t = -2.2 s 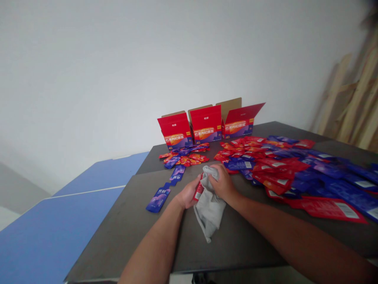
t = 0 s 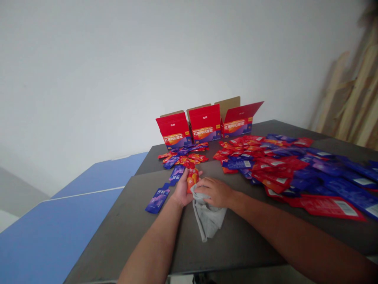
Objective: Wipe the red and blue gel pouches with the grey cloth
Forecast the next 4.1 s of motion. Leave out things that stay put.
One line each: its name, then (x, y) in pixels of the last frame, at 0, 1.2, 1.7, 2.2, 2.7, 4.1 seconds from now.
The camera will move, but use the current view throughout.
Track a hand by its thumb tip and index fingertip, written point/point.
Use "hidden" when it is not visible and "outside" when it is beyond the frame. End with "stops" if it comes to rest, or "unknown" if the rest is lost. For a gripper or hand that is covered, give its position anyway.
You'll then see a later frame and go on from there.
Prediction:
red gel pouch: (193, 178) hidden (188, 178) (200, 177) hidden (235, 176)
left hand: (189, 169)/(203, 173) (200, 173)/(210, 176) (186, 172)/(193, 169) (195, 171)/(203, 168) (195, 171)/(200, 167) (181, 182)/(178, 178)
right hand: (204, 198)/(195, 192) (205, 184)/(200, 175) (208, 179)/(206, 172) (208, 181)/(197, 172) (242, 159)/(241, 150) (205, 192)/(202, 175)

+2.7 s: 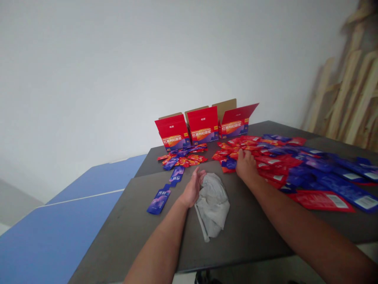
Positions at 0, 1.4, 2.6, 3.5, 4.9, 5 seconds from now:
grey cloth: (212, 205) (212, 209) (215, 208) (216, 210) (218, 219) (218, 215)
blue gel pouch: (159, 200) (157, 202) (185, 180) (196, 175) (198, 178) (202, 180)
left hand: (195, 172)/(200, 167) (181, 183)/(178, 178) (182, 175)/(187, 173) (194, 172)/(195, 170) (194, 172)/(207, 176) (198, 174)/(210, 179)
right hand: (240, 159)/(239, 150) (206, 191)/(202, 175) (208, 188)/(199, 179) (205, 193)/(199, 188) (202, 195)/(196, 189) (203, 188)/(199, 181)

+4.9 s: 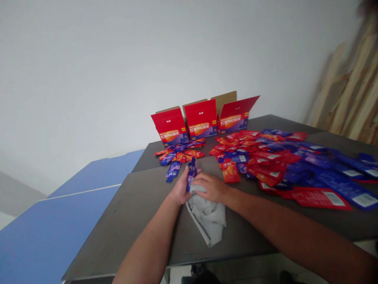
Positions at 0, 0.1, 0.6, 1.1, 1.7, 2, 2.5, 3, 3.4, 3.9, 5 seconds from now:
grey cloth: (209, 217) (208, 214) (211, 194) (207, 220) (210, 195) (208, 198) (209, 213) (211, 199) (209, 215) (211, 203) (209, 200)
blue gel pouch: (191, 174) (195, 177) (197, 183) (192, 174) (196, 183) (187, 178) (189, 175) (197, 182) (194, 173) (199, 177) (193, 181)
left hand: (190, 167)/(202, 172) (194, 169)/(206, 175) (197, 172)/(207, 177) (190, 167)/(199, 176) (199, 173)/(207, 178) (188, 169)/(192, 167) (187, 166)/(192, 164) (199, 172)/(204, 172) (192, 168)/(204, 171) (205, 178)/(208, 172) (195, 171)/(200, 176)
right hand: (197, 191)/(191, 185) (198, 184)/(194, 177) (210, 162)/(213, 159) (195, 194)/(189, 188) (209, 163)/(212, 160) (208, 165)/(211, 161) (198, 188)/(193, 183) (207, 167)/(207, 162) (198, 193)/(192, 188) (206, 167)/(208, 162) (205, 168)/(207, 163)

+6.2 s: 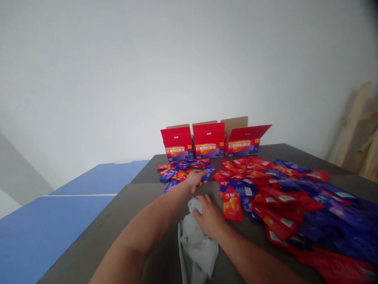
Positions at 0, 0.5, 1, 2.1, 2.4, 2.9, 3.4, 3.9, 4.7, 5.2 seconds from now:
grey cloth: (198, 243) (198, 244) (198, 245) (195, 259) (201, 247) (202, 236) (199, 253) (203, 235) (200, 249) (202, 233)
blue gel pouch: (207, 174) (220, 170) (213, 169) stops
blue gel pouch: (170, 187) (170, 187) hidden (180, 199) (187, 207) (183, 205) (194, 196) (186, 207) (188, 203) (184, 207)
left hand: (208, 170)/(207, 174) (223, 171)/(218, 171) unknown

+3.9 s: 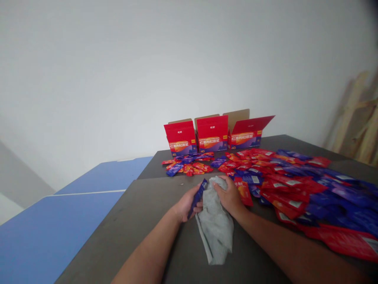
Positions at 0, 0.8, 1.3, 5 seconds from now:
grey cloth: (216, 222) (214, 234) (215, 220) (211, 224)
blue gel pouch: (198, 197) (200, 194) (196, 197) (247, 180)
left hand: (202, 185)/(207, 193) (203, 186)/(205, 183) (197, 183)/(204, 182) (205, 166)/(204, 161)
right hand: (215, 183)/(217, 178) (207, 201)/(202, 194) (214, 186)/(215, 179) (207, 193)/(206, 187)

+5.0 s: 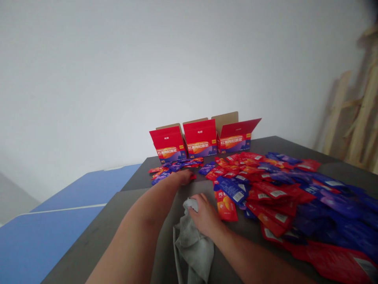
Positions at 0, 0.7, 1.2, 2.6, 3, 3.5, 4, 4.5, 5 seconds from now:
grey cloth: (194, 245) (195, 247) (195, 254) (195, 251) (200, 230) (192, 258) (197, 235) (194, 253) (197, 239)
red gel pouch: (192, 177) (159, 194) (173, 196) (186, 207) (180, 207) (189, 197) (180, 205) (177, 193) (181, 196)
left hand: (193, 174)/(191, 169) (157, 187)/(159, 186) (173, 192)/(181, 189) (187, 197)/(201, 209) (181, 194)/(191, 203) (188, 195)/(196, 208) (184, 193)/(189, 200) (182, 192)/(182, 186) unknown
right hand: (191, 207)/(190, 200) (193, 206)/(192, 200) (191, 210)/(187, 202) (193, 205)/(193, 197) (203, 190)/(208, 187) (189, 217)/(186, 207) (202, 192)/(206, 188) (191, 208)/(190, 201) (200, 194)/(203, 190)

